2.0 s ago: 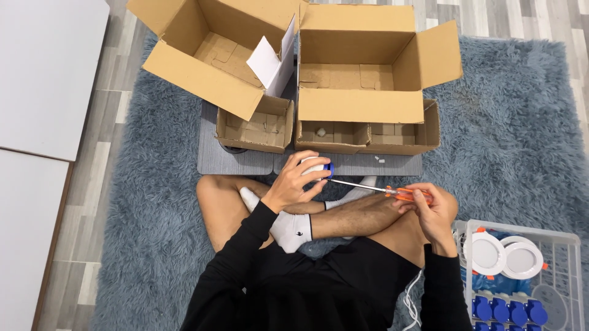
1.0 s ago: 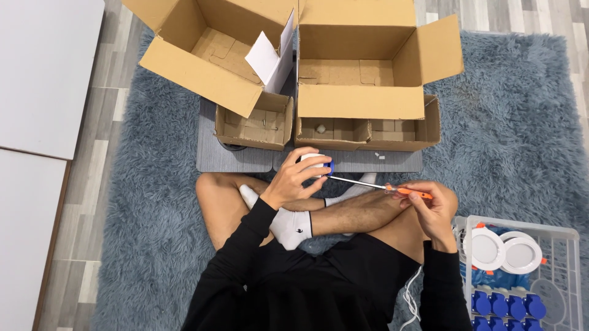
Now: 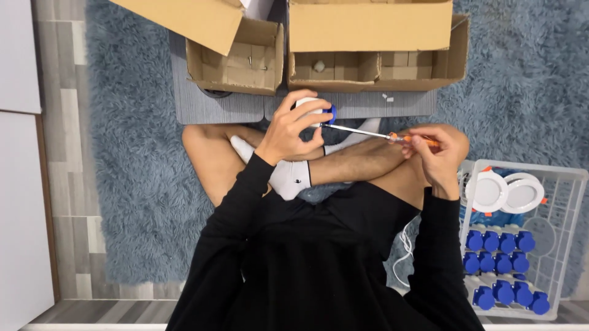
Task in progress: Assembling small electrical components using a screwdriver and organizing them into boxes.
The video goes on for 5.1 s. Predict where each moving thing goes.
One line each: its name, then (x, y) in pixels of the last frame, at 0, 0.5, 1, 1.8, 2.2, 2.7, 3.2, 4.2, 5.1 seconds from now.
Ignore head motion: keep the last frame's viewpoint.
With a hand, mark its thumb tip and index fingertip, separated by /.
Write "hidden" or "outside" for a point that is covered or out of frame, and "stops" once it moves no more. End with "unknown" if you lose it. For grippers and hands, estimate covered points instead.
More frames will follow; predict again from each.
orange-handled screwdriver: (393, 137) (393, 136) (393, 138) (401, 143) (407, 141) (413, 139) (405, 138) (395, 133) (391, 134)
small metal screw: (321, 125) (323, 122) (324, 122) (336, 125) (307, 111) (267, 92) (219, 70) stops
left hand: (321, 127)/(332, 116) (321, 126)/(334, 115) (321, 126)/(331, 118) (333, 125)/(340, 121) (276, 93)/(279, 92) (229, 67)/(226, 72) (323, 126)/(326, 97) (322, 125)/(321, 119) (320, 125)/(326, 116)
right hand: (415, 137)/(413, 129) (411, 135)/(416, 117) (410, 139)/(405, 134) (420, 146)/(417, 138) (427, 145)/(421, 137) (435, 144)/(427, 136) (428, 146)/(424, 132) (430, 137)/(424, 130) (421, 130)/(409, 130)

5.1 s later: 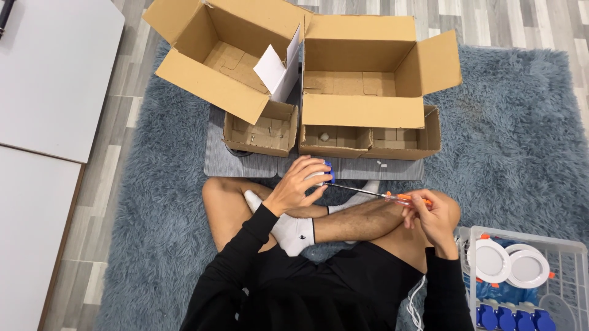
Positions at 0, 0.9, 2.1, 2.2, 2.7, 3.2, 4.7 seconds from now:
orange-handled screwdriver: (389, 197) (386, 196) (386, 200) (385, 199) (383, 197) (394, 197) (351, 198)
small metal screw: hidden (325, 184) (325, 184) (326, 183) (326, 182) (332, 182) (258, 135)
left hand: (327, 184)/(332, 177) (324, 186)/(331, 180) (326, 185)/(330, 180) (327, 185)/(331, 179) (324, 185)/(331, 178) (329, 182)/(331, 178) (320, 179)/(312, 169)
right hand: (415, 194)/(404, 194) (401, 204)/(403, 194) (401, 205)/(396, 197) (399, 206)/(396, 196) (405, 192)/(393, 194) (409, 202)/(407, 195) (353, 205)/(353, 196)

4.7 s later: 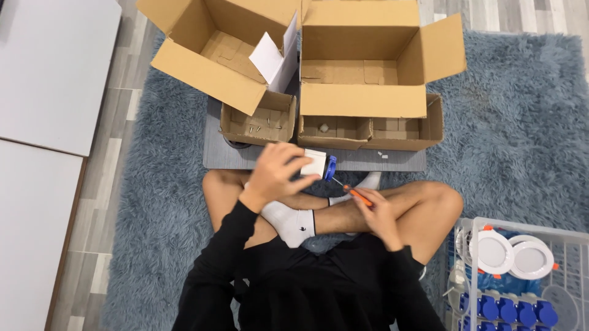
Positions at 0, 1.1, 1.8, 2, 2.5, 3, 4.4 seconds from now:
orange-handled screwdriver: (351, 191) (315, 213) (313, 214) (313, 214) (313, 214) (313, 214) (340, 205)
blue lidded socket with black core: (330, 167) (319, 165) (317, 194) (327, 207) (327, 208) (297, 198) (274, 182)
thin black gasket: hidden hidden hidden (336, 206) (336, 204) (407, 135) (370, 125)
left hand: (318, 172)/(310, 162) (324, 180)/(329, 159) (329, 212)/(325, 193) (339, 224)/(331, 207) (337, 222)/(330, 206) (313, 213)/(292, 196) (268, 186)/(274, 169)
right hand: (353, 198)/(353, 190) (307, 236)/(308, 221) (347, 203)/(342, 197) (349, 198)/(344, 185) (341, 195)/(337, 192) (432, 136)/(425, 132) (342, 214)/(347, 207)

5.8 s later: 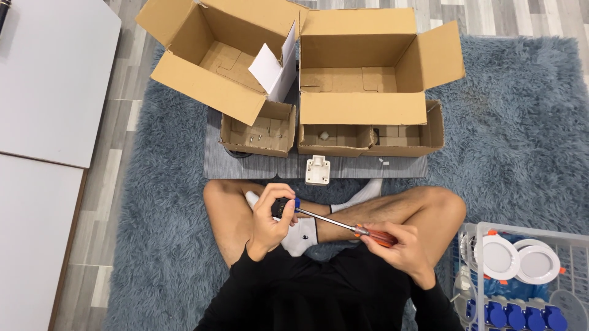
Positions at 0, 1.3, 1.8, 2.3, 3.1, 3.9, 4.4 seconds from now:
orange-handled screwdriver: (357, 230) (342, 236) (341, 237) (341, 237) (336, 239) stops
blue lidded socket with black core: (286, 207) (275, 206) stops
left hand: (294, 204)/(294, 198) (289, 198)/(288, 201) (289, 201)/(288, 201) (289, 200)/(287, 203) (288, 197)/(285, 202) (283, 195)/(280, 196) (288, 197)/(286, 202)
right hand: (365, 241)/(366, 229) (346, 247)/(344, 236) (344, 248)/(344, 237) (346, 248)/(346, 236) (337, 251)/(336, 237) stops

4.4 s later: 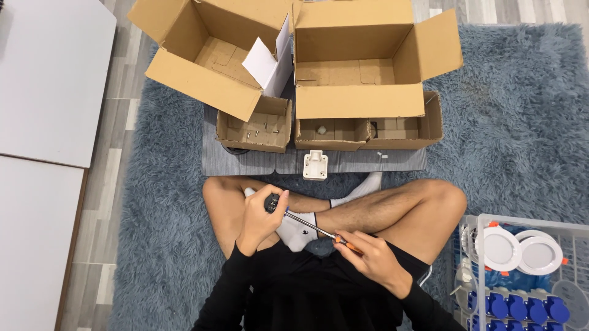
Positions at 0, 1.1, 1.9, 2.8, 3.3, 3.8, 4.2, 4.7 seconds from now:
orange-handled screwdriver: (336, 238) (333, 242) (331, 240) (333, 212) (321, 207) stops
blue lidded socket with black core: (272, 202) (274, 201) (274, 201) (274, 205) (294, 213) (320, 224) (323, 230) (323, 231)
left hand: (286, 194)/(284, 200) (285, 193)/(282, 199) (285, 192)/(282, 199) (293, 208)/(279, 193) (314, 221)/(307, 202) (314, 206)/(328, 219) (309, 205)/(321, 224) (309, 211)/(323, 233)
right hand: (338, 249)/(337, 233) (335, 250)/(328, 244) (332, 251)/(329, 239) (332, 213)/(333, 203) (323, 222)/(328, 209) (310, 234)/(317, 204) (313, 244)/(318, 211) (343, 219)/(323, 220)

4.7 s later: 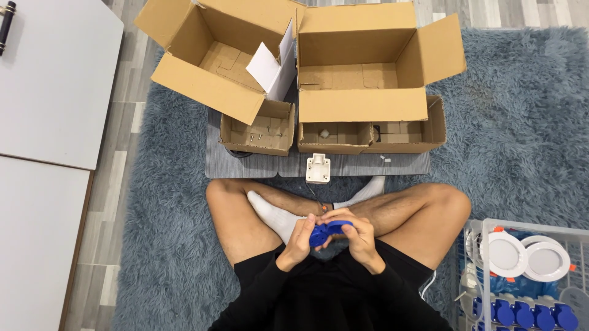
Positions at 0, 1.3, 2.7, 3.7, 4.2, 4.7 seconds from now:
blue lidded socket with black core: (326, 233) (323, 230) (323, 219) (324, 220) (312, 220) (217, 72)
left hand: (312, 212)/(326, 235) (317, 224)/(330, 211) (324, 237)/(320, 210) (323, 237)/(323, 215) (317, 239)/(317, 210) (225, 85)/(221, 59)
right hand: (346, 221)/(326, 222) (319, 240)/(324, 216) (334, 231)/(338, 202) (332, 230)/(333, 209) (332, 234)/(332, 215) (343, 230)/(343, 213)

